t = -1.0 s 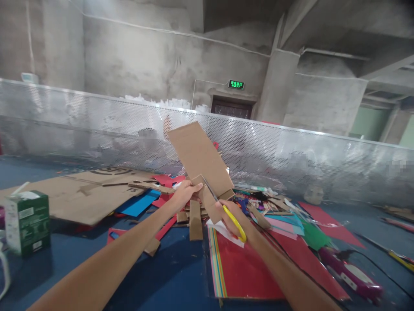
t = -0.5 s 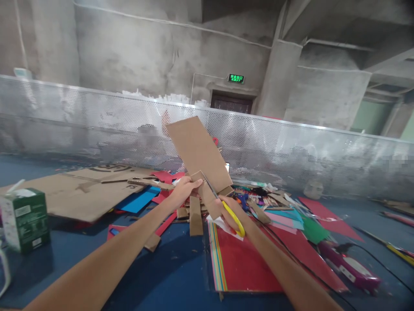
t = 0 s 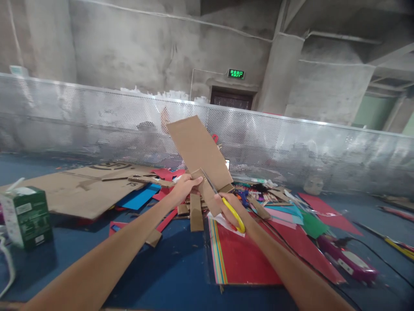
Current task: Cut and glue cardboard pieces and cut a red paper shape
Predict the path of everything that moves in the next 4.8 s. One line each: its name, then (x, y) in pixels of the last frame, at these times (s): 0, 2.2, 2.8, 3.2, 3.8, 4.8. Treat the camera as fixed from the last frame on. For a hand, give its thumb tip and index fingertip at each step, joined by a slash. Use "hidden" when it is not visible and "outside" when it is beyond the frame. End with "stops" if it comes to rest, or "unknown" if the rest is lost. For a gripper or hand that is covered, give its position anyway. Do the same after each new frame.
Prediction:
yellow and red handled scissors: hidden (250, 187) (226, 202) stops
notched cardboard sheet: (199, 155) hidden (173, 166) (177, 167) stops

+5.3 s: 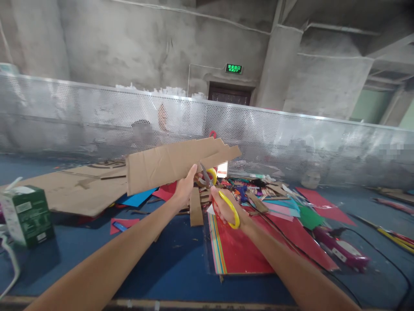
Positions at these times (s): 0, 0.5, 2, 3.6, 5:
yellow and red handled scissors: (222, 200) (230, 197) (235, 224) stops
notched cardboard sheet: (177, 164) (178, 163) (210, 167) hidden (209, 219)
single cardboard strip: hidden hidden hidden (253, 176) (227, 173)
right hand: (212, 186)/(211, 202) (221, 185)/(221, 202) (227, 177)/(230, 179) (236, 173)/(233, 177) (231, 175)/(228, 187)

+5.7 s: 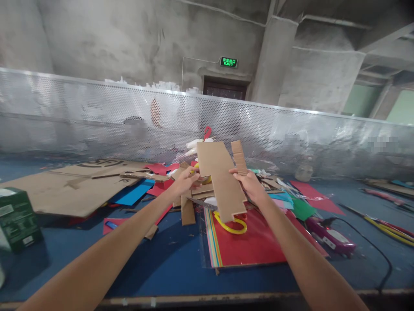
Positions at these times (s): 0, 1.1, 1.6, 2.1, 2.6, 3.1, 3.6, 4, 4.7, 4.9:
notched cardboard sheet: (221, 179) (259, 188) (266, 191) stops
single cardboard strip: (239, 161) hidden (238, 183) (241, 183) (238, 178) (234, 176) (231, 168) (233, 183) (229, 189) (229, 189)
stack of cardboard strips: (188, 209) (188, 209) (188, 209) (184, 208) (194, 196) (195, 197) (197, 195) (197, 194) (201, 171) (195, 185)
left hand: (200, 175)/(201, 172) (191, 191)/(194, 190) (196, 193)/(195, 189) (193, 194)/(197, 190) (198, 197)/(209, 196) (200, 201)/(206, 192) (200, 200)/(206, 191) (199, 200)/(206, 190) (204, 169)/(203, 156) (206, 174)/(204, 162)
right hand: (233, 175)/(230, 172) (227, 187)/(227, 190) (245, 193)/(243, 187) (248, 188)/(244, 182) (248, 187)/(247, 182) (237, 184)/(237, 181) (229, 178)/(228, 185) (228, 182)/(226, 181) (224, 179)/(224, 167) (224, 182)/(223, 167)

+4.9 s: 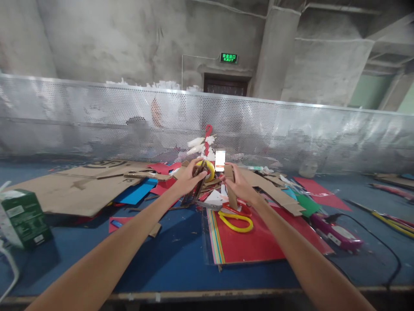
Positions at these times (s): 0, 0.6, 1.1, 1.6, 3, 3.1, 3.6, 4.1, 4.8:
single cardboard strip: (231, 187) (239, 187) (242, 193) hidden (230, 197) (226, 198) (220, 195) (220, 198) hidden
stack of cardboard strips: (196, 183) (192, 185) (192, 185) (207, 181) (198, 188) (200, 192) (205, 197) (205, 197) (203, 188)
left hand: (207, 172)/(205, 160) (201, 169)/(202, 157) (197, 163)/(198, 161) (211, 174)/(217, 168) (198, 161)/(202, 163) (203, 163)/(206, 164) (212, 169)/(214, 164) (213, 175)/(214, 170) (205, 165)/(205, 163)
right hand: (226, 180)/(224, 165) (228, 175)/(229, 167) (225, 178)/(226, 173) (206, 187)/(211, 167) (218, 172)/(211, 171) (216, 172)/(210, 172) (215, 172)/(214, 169) (210, 180)/(210, 173) (208, 180)/(207, 176)

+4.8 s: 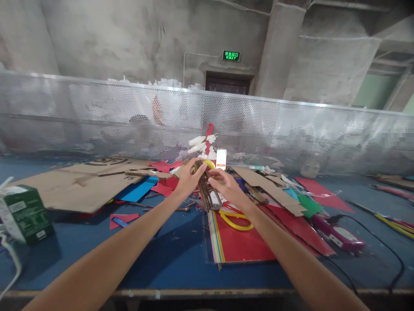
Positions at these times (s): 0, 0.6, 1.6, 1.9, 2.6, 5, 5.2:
stack of cardboard strips: (204, 187) (204, 179) (205, 178) (205, 177) (198, 172) (212, 172) (211, 174)
left hand: (206, 164)/(206, 162) (205, 162)/(204, 157) (204, 162)/(206, 156) (210, 168)/(207, 156) (193, 157)/(189, 153) (213, 171)/(208, 154) (214, 173)/(208, 155)
right hand: (209, 179)/(208, 174) (197, 199)/(203, 167) (200, 190)/(205, 165) (201, 191)/(204, 166) (205, 194)/(201, 170) unknown

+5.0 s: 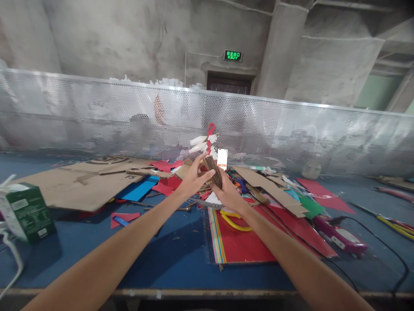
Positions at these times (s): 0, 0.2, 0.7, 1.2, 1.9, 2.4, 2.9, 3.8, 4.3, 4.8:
single cardboard strip: hidden hidden hidden hidden (216, 189) (217, 189) (223, 188) (210, 188) (228, 183) (224, 195)
stack of cardboard strips: (213, 172) (213, 174) (212, 174) (212, 175) (202, 194) (196, 202) (192, 203) (187, 211) stops
left hand: (214, 171)/(209, 154) (215, 173)/(210, 155) (215, 173)/(210, 158) (214, 172)/(209, 159) (205, 172)/(205, 168) (210, 183)/(208, 179) (209, 184)/(206, 179) (188, 160)/(188, 164) (166, 171)/(159, 168) unknown

